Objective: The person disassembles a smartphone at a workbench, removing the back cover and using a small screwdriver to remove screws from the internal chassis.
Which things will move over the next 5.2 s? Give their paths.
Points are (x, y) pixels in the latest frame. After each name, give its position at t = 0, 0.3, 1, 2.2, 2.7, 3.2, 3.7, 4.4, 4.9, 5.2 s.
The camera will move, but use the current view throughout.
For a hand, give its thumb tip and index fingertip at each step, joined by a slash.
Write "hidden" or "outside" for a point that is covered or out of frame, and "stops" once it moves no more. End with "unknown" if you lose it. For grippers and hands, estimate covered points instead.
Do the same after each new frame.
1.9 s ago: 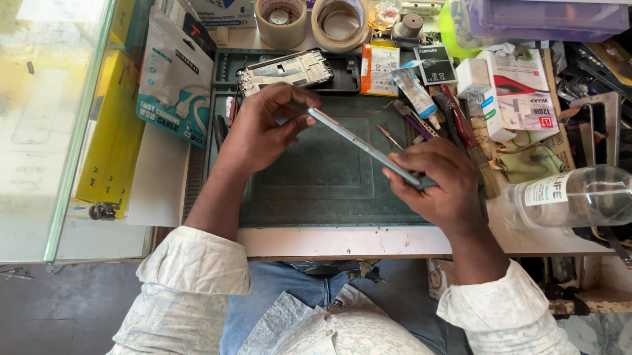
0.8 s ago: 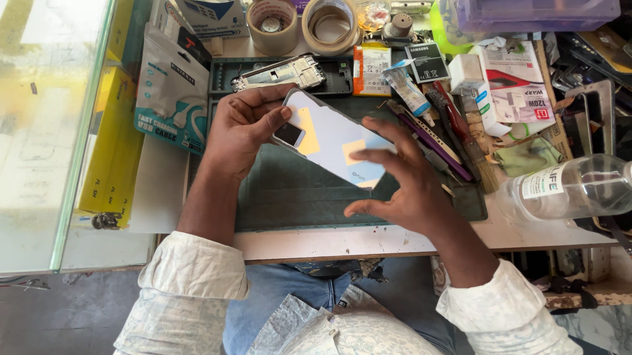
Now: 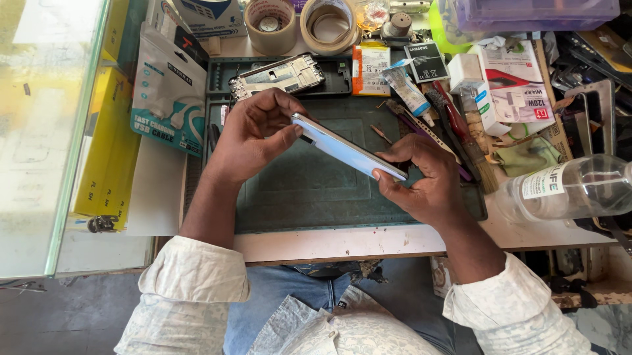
light blue Vivo smartphone: (348, 149) (349, 149) (346, 156) (328, 172) (330, 171) (332, 178) (329, 182) (329, 179) (328, 178) (330, 173)
small thin metal pry blade: hidden hidden hidden hidden hidden hidden (378, 151) (382, 138) (384, 127) (394, 148)
left hand: (301, 130)/(301, 115) (304, 133)/(300, 118) (311, 147)/(316, 121) (347, 210)/(367, 137) (351, 209)/(367, 136) (369, 197)/(364, 152) (361, 200)/(347, 164) (360, 200)/(349, 163) (362, 202)/(353, 163) (357, 191)/(350, 154)
right hand: (377, 171)/(386, 161) (379, 169)/(387, 161) (371, 170)/(379, 154) (408, 153)/(419, 150) (411, 153)/(422, 153) (389, 140)/(396, 133) (384, 152)/(392, 146) (392, 161)/(401, 154) (392, 142)/(391, 129) (403, 156)/(399, 142)

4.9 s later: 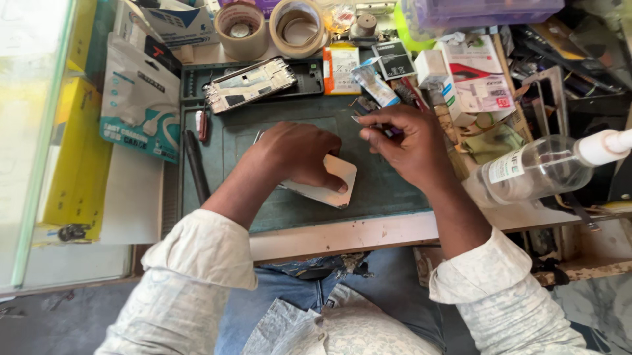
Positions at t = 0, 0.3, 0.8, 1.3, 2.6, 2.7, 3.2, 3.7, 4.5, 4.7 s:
light blue Vivo smartphone: (308, 173) (309, 166) (316, 156) (315, 158) (308, 146) (308, 144) (310, 141) (307, 133) stops
small thin metal pry blade: (357, 119) (369, 139) (370, 139) (368, 143) (358, 154) (358, 153) (351, 155) (358, 140) (355, 141) (353, 142)
left hand: (341, 193)/(331, 157) (336, 181)/(327, 148) (339, 153)/(328, 135) (339, 160)/(330, 135) (330, 137)/(315, 118) (331, 134)/(315, 114) (331, 127)/(313, 111) (326, 119)/(306, 109) stops
right hand: (366, 133)/(364, 121) (377, 147)/(373, 133) (380, 142)/(378, 135) (377, 144)/(372, 137) (363, 156)/(361, 156) (361, 157)/(362, 156) (352, 162)/(363, 154) (360, 149)/(366, 137) (357, 152)/(359, 144) (354, 152)/(356, 145)

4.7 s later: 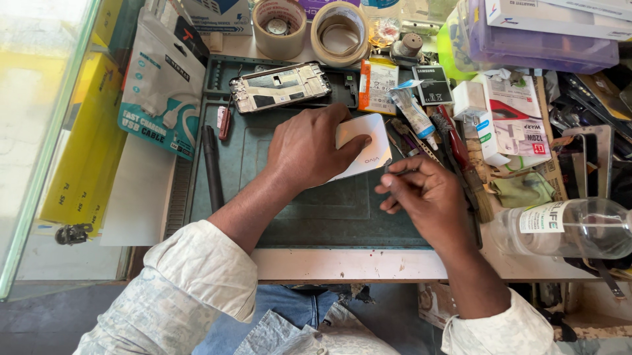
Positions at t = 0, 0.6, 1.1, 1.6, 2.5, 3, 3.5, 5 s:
light blue Vivo smartphone: (340, 153) (339, 153) (340, 154) (340, 153) (340, 155) (341, 155) (339, 157) (356, 147)
left hand: (365, 140)/(342, 126) (363, 143)/(340, 128) (364, 143)/(342, 127) (364, 144)/(342, 128) (366, 146)/(343, 129) (365, 147)/(343, 131) (364, 148)/(343, 132) (377, 132)/(352, 119)
right hand: (388, 179)/(389, 171) (392, 176)/(394, 167) (395, 176)/(393, 165) (397, 175)/(393, 166) (399, 173)/(395, 165) (398, 174)/(395, 166) (396, 177)/(393, 166) (388, 174)/(385, 168)

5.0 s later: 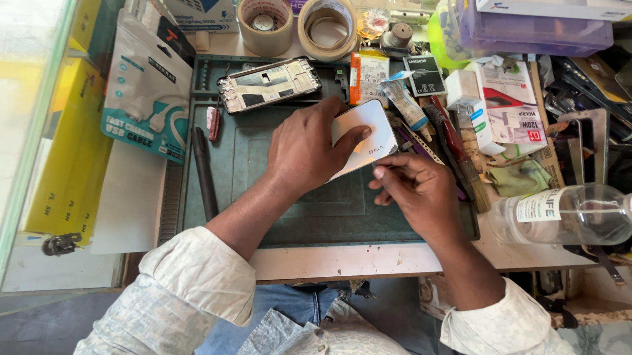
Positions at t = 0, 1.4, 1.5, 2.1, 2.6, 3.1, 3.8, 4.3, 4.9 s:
light blue Vivo smartphone: (346, 146) (364, 177) (363, 177) (366, 178) stops
small thin metal pry blade: (375, 165) (408, 155) (411, 151) (413, 152) (413, 152) (411, 151) (402, 158) (411, 148) (415, 146)
left hand: (366, 130)/(341, 118) (374, 170)/(384, 134) (377, 168)/(382, 150) (379, 170)/(383, 155) (379, 166)/(383, 158) (382, 167)/(386, 155) (379, 168)/(383, 153) (380, 170)/(386, 155) (381, 173)/(385, 158)
right hand: (379, 172)/(377, 166) (415, 166)/(418, 156) (419, 161)/(420, 150) (423, 161)/(422, 147) (422, 161)/(422, 147) (418, 161)/(418, 147) (410, 166)/(406, 156) (418, 157)/(418, 144) (420, 157)/(421, 143)

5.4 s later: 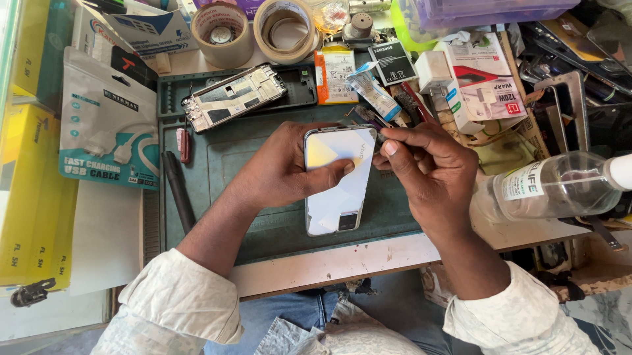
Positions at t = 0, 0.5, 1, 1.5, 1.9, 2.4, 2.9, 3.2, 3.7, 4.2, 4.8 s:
light blue Vivo smartphone: (338, 181) (338, 181) (338, 181) (335, 180) (333, 180) (330, 177) (324, 170) (321, 168) (313, 162) (309, 155) (298, 147)
small thin metal pry blade: (381, 138) (380, 139) (377, 145) (371, 151) (369, 155) (364, 162) (359, 165) (356, 167) (351, 170) (348, 173) (347, 176)
left hand: (350, 172)/(353, 155) (350, 173)/(355, 157) (349, 169)/(354, 153) (346, 167)/(351, 152) (345, 165)/(350, 148) (339, 159)/(344, 142) (334, 153)/(338, 135) (331, 150)/(334, 132) (321, 142)/(323, 123) (315, 131)/(313, 114) (300, 119)/(302, 107)
right hand: (389, 148)/(387, 133) (388, 148)/(386, 135) (383, 152)/(384, 139) (376, 159)/(375, 149) (374, 162)/(371, 151) (369, 168)/(366, 159) (365, 172)/(362, 163) (364, 173)/(359, 164) (358, 177)/(355, 168) (358, 179)/(353, 169) (355, 182)/(352, 175)

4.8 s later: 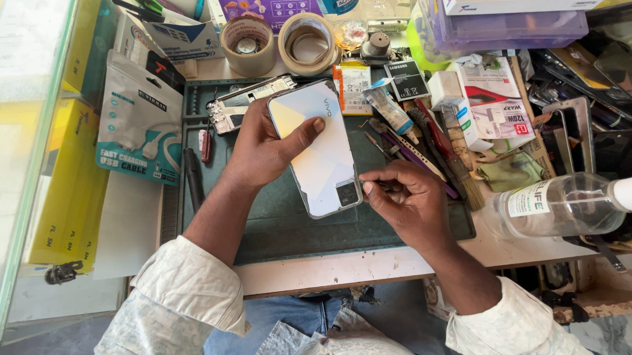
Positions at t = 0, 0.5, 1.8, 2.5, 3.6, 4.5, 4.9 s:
light blue Vivo smartphone: (317, 150) (312, 146) (350, 178) (330, 182) (330, 176) stops
small thin metal pry blade: (360, 181) (360, 183) hidden hidden (381, 167) (387, 173) (382, 171)
left hand: (321, 124)/(322, 113) (314, 120)/(316, 108) (311, 170)/(319, 143) (360, 193)/(341, 171) (357, 187)/(329, 167) stops
right hand: (368, 187)/(365, 181) (365, 189)/(364, 181) (390, 189)/(405, 176) (403, 166)/(394, 153) (390, 173)/(394, 148) (395, 181)/(395, 163) (389, 178)/(385, 163)

